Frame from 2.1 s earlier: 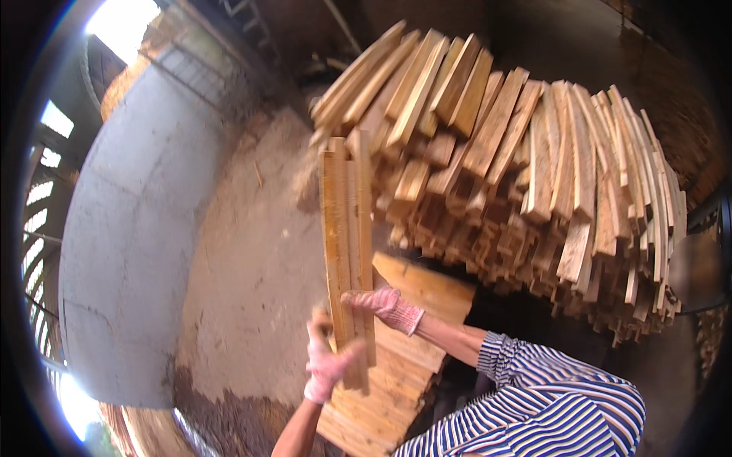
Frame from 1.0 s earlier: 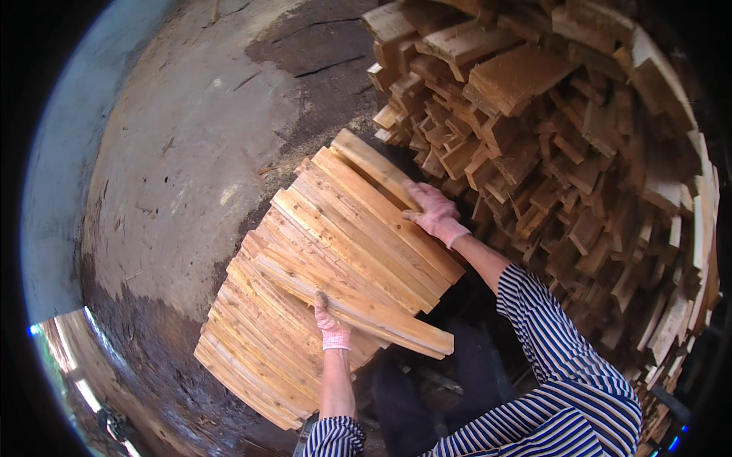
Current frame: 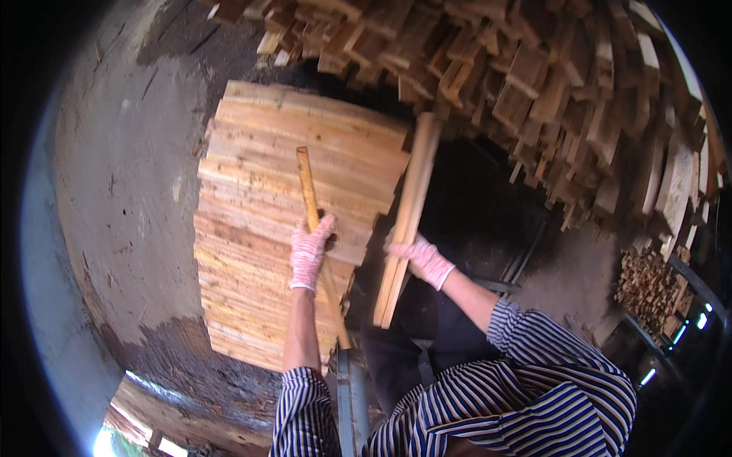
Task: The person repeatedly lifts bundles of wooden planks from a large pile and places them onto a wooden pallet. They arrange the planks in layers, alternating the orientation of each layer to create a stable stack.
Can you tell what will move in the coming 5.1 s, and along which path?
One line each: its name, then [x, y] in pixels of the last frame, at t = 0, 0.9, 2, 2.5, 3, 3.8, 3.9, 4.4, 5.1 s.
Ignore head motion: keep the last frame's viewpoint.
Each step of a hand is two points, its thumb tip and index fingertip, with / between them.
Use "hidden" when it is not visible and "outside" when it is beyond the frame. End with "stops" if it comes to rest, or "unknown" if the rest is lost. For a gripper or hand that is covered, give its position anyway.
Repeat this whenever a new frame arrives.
wooden plank: [318, 101] [298, 119] [306, 98] stops
thin wooden plank: [318, 246] [294, 276] [293, 278] [309, 332] [317, 323] hidden hidden hidden [337, 315]
pair of wooden planks: [407, 217] [442, 228] [406, 257] [372, 207] [349, 209] [366, 187] [366, 187] [366, 187] [353, 219]
pale wooden plank: hidden hidden hidden hidden hidden hidden hidden [556, 358] [304, 352]
left hand: [333, 219]/[324, 216] [368, 114]/[361, 112] [300, 292]/[271, 282] [310, 348]/[291, 337] [317, 339]/[299, 332] [356, 282]/[343, 262] [364, 264]/[343, 246] [466, 407]/[477, 305] [324, 358]/[295, 350]
right hand: [391, 251]/[392, 235] [432, 222]/[432, 227] [398, 295]/[400, 263] [376, 190]/[359, 191] [348, 197]/[345, 196] [652, 67]/[662, 53] [664, 78]/[668, 69] [478, 439]/[455, 449] [326, 316]/[299, 317]

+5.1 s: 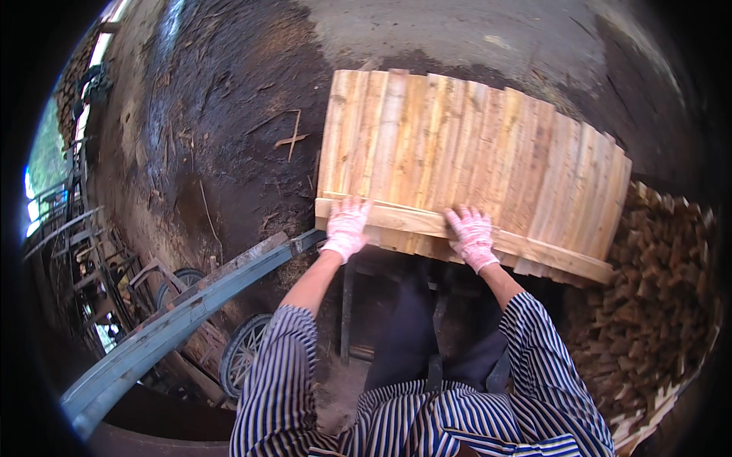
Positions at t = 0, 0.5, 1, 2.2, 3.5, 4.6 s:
pair of wooden planks: [532, 249] [542, 254] [548, 262] [535, 251] stops
pale wooden plank: [383, 215] [405, 210] [410, 223] [360, 220] stops
pair of wooden slats: hidden hidden hidden hidden [658, 428] [673, 365]
left hand: [369, 238]/[369, 198] [374, 226]/[386, 194] [375, 225]/[387, 203] [442, 249]/[456, 224] [644, 431]/[642, 427] [654, 396]/[673, 341]
right hand: [453, 242]/[448, 211] [475, 250]/[479, 210] [543, 259]/[543, 247] [584, 335]/[620, 324] [619, 445]/[602, 455] unknown

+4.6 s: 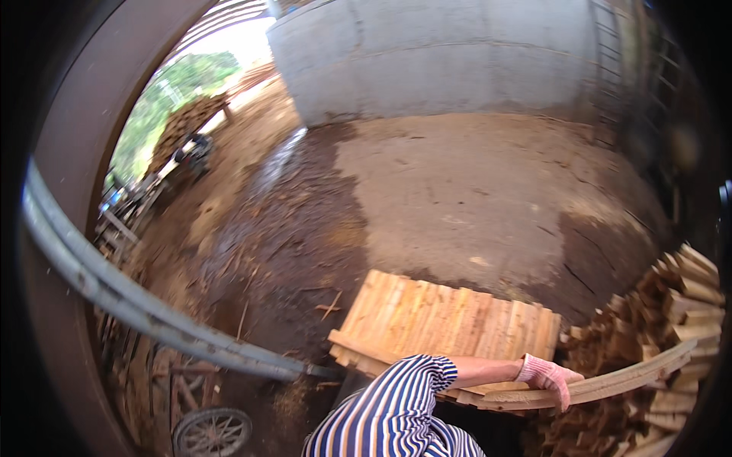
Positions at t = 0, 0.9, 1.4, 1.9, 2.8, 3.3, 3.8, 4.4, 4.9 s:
pair of wooden slats: [583, 391] [512, 255] [419, 230] [478, 307] [407, 296] [416, 299] [422, 293] [453, 299] hidden
pair of wooden slats: hidden [533, 256] [440, 241] [504, 317] [509, 320] [513, 316] [516, 316] [528, 314] [528, 314]
left hand: [560, 410]/[584, 383] [491, 328]/[503, 297] [427, 271]/[438, 253] [463, 311]/[470, 307] [400, 310]/[403, 291] [403, 306]/[410, 292] [412, 299]/[419, 286] [435, 342]/[449, 328] [473, 395]/[479, 383]
right hand: [611, 438]/[644, 430] [453, 376]/[501, 352] [439, 307]/[462, 266] [466, 340]/[473, 327] [525, 322]/[521, 313] [516, 319]/[511, 311] [521, 319]/[515, 308] [455, 407]/[480, 390] unknown

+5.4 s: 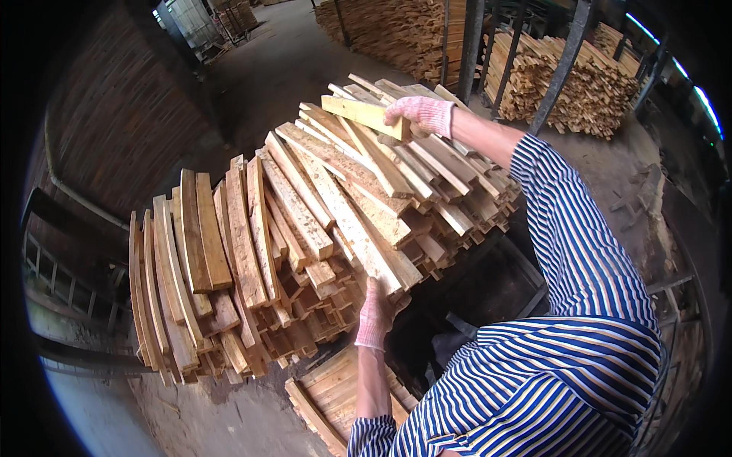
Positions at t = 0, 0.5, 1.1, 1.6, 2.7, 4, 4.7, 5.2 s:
bundle of wooden planks: [366, 117] [355, 145] [357, 129] [231, 237] [268, 286] outside outside outside
left hand: [371, 280]/[385, 271] [375, 259]/[382, 257] [317, 307]/[304, 299] [222, 262]/[186, 267] [293, 328]/[260, 325] [361, 455]/[355, 444] outside outside
right hand: [385, 129]/[389, 125] [367, 193]/[390, 163] [428, 152]/[403, 151] [246, 273]/[278, 249] [315, 314]/[298, 310] [366, 442]/[336, 440] outside [421, 447]/[405, 429]

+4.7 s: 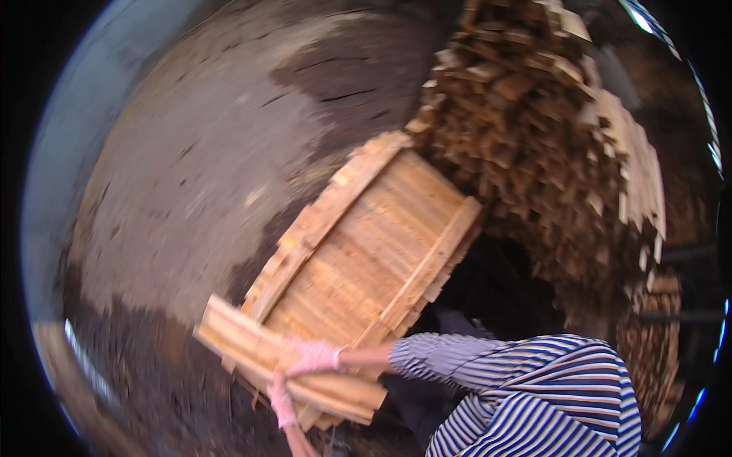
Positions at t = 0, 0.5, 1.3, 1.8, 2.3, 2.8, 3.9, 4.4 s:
bundle of wooden planks: hidden hidden [550, 32] [598, 56] [577, 53] [580, 52] [573, 86] [511, 171]
left hand: [277, 372]/[280, 370] [303, 309]/[290, 304] [511, 44]/[514, 7] [643, 70]/[622, 51] [615, 40]/[583, 41] [611, 37]/[597, 47] [617, 113]/[572, 89] [586, 241]/[560, 197]
right hand: [286, 379]/[285, 337] [409, 335]/[416, 303] [577, 32]/[581, 50] [629, 80]/[614, 71] [603, 67]/[603, 80] [613, 75]/[604, 82] [619, 118]/[597, 106] [548, 211]/[523, 203]

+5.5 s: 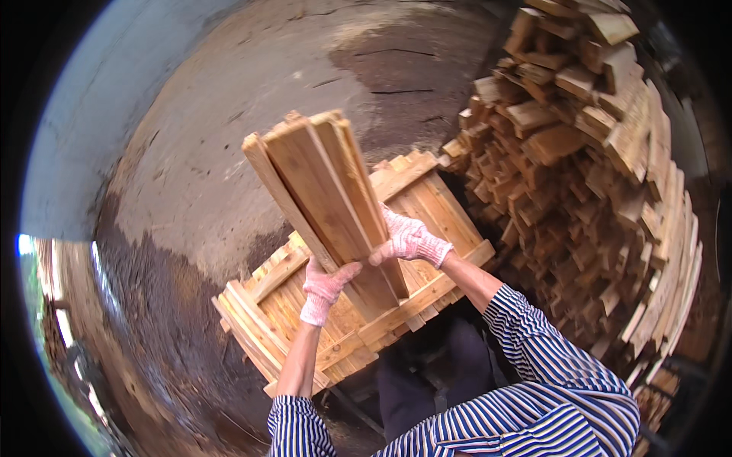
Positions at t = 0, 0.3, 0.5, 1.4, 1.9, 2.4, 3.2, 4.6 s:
bundle of wooden planks: [332, 217] [385, 243] [391, 247] [400, 250] stops
bundle of wooden planks: [578, 1] [578, 1] [578, 1] [581, 8] [605, 24] [566, 41] [260, 236] [397, 247]
left hand: [361, 262]/[343, 238] [382, 256]/[368, 247] [377, 258]/[355, 252] outside [637, 26]/[605, 25] [589, 62]/[564, 68] [292, 348]/[265, 302] [354, 209]/[325, 201]
right hand: [372, 267]/[370, 201] [390, 240]/[401, 209] [394, 267]/[408, 232] [591, 20]/[607, 41] [626, 41]/[615, 61] [611, 100]/[579, 77] [299, 345]/[288, 290] [533, 266]/[563, 225]

